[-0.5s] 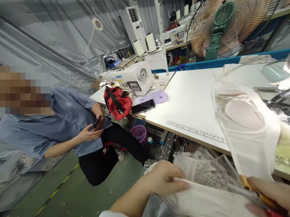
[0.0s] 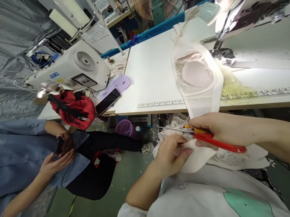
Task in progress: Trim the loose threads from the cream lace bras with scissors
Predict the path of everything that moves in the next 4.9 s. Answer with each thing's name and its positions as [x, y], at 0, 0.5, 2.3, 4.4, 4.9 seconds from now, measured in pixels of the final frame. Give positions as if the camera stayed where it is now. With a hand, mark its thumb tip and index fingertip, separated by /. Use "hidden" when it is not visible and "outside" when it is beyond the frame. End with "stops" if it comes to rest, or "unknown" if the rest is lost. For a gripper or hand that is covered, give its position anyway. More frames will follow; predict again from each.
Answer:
red and orange handled scissors: [199, 134] [205, 126] [217, 162] [241, 155] [257, 158]
cream lace bra: [196, 156] [201, 152] [186, 160] [201, 161] [215, 162]
left hand: [187, 151]/[187, 144] [200, 143]/[191, 144] [191, 145]/[187, 150] [180, 148]/[181, 145] [201, 141]/[197, 123]
right hand: [197, 143]/[205, 138] [210, 136]/[210, 135] [204, 166]/[217, 169] [221, 158]/[225, 159] unknown

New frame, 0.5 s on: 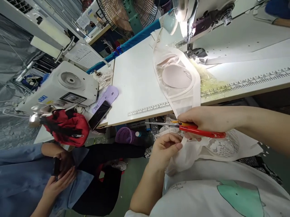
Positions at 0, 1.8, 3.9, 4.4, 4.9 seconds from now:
red and orange handled scissors: [187, 127] [206, 159] [224, 149] [238, 149] [253, 149]
cream lace bra: [187, 153] [176, 163] [190, 161] [200, 161] [207, 161]
left hand: [184, 145]/[179, 146] [178, 147]/[176, 152] [169, 152]/[170, 148] [186, 142]/[181, 125] [194, 142]/[196, 144]
right hand: [193, 136]/[192, 136] [195, 165]/[208, 165] [208, 155]/[212, 155] unknown

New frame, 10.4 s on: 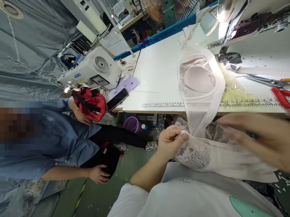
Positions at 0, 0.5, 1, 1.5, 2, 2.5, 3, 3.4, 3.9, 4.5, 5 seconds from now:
red and orange handled scissors: [277, 87] [277, 87] [277, 87] [277, 87] [277, 87] [277, 87] [277, 87] [277, 87] [277, 87] [288, 89] outside
cream lace bra: [202, 156] [191, 151] [192, 173] [183, 156] [189, 151] [196, 151] [200, 149] [212, 151] [219, 154] [208, 148] [210, 151]
left hand: [188, 135]/[188, 138] [182, 130]/[181, 133] [180, 156]/[181, 165] [174, 145]/[178, 153] [178, 136]/[182, 140] [179, 139]/[182, 138] [188, 132]/[186, 133] [215, 131]/[211, 132] [225, 136]/[217, 129] [218, 130]/[213, 136] [227, 134]/[217, 140]

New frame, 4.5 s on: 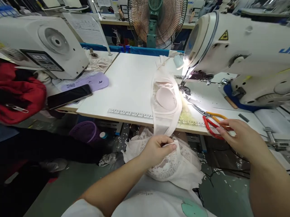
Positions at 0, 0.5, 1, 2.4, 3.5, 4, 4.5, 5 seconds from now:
red and orange handled scissors: [212, 120] [222, 147] hidden [199, 171] [187, 169] [205, 174] [198, 173] [203, 178]
cream lace bra: [171, 164] [173, 167] [170, 168] [171, 170] [165, 161] [170, 166] [169, 165] [168, 167]
left hand: [180, 147]/[175, 151] [185, 150]/[178, 155] [180, 152]/[175, 154] [182, 153]/[177, 154] [163, 142]/[161, 143] [159, 145]/[160, 147] [160, 145]/[159, 146] [162, 149]/[159, 148]
right hand: [215, 128]/[215, 128] [216, 145]/[215, 142] unknown

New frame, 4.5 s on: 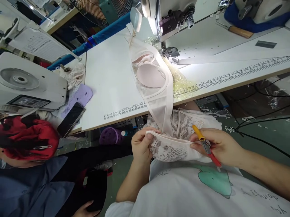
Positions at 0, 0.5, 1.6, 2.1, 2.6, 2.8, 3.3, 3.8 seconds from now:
red and orange handled scissors: [205, 145] [212, 147] hidden hidden [213, 130] [211, 128] [193, 136] [176, 144]
cream lace bra: [172, 148] [173, 150] [170, 149] [181, 149] [174, 143] [174, 142] [173, 142] [159, 148]
left hand: [153, 134]/[154, 135] [158, 136]/[156, 136] [148, 136]/[149, 135] [185, 143]/[184, 144] [164, 136]/[164, 139] [163, 135]/[163, 138] [160, 134]/[161, 132] [141, 147]/[146, 149]
right hand: [193, 145]/[191, 147] [202, 146]/[197, 147] unknown

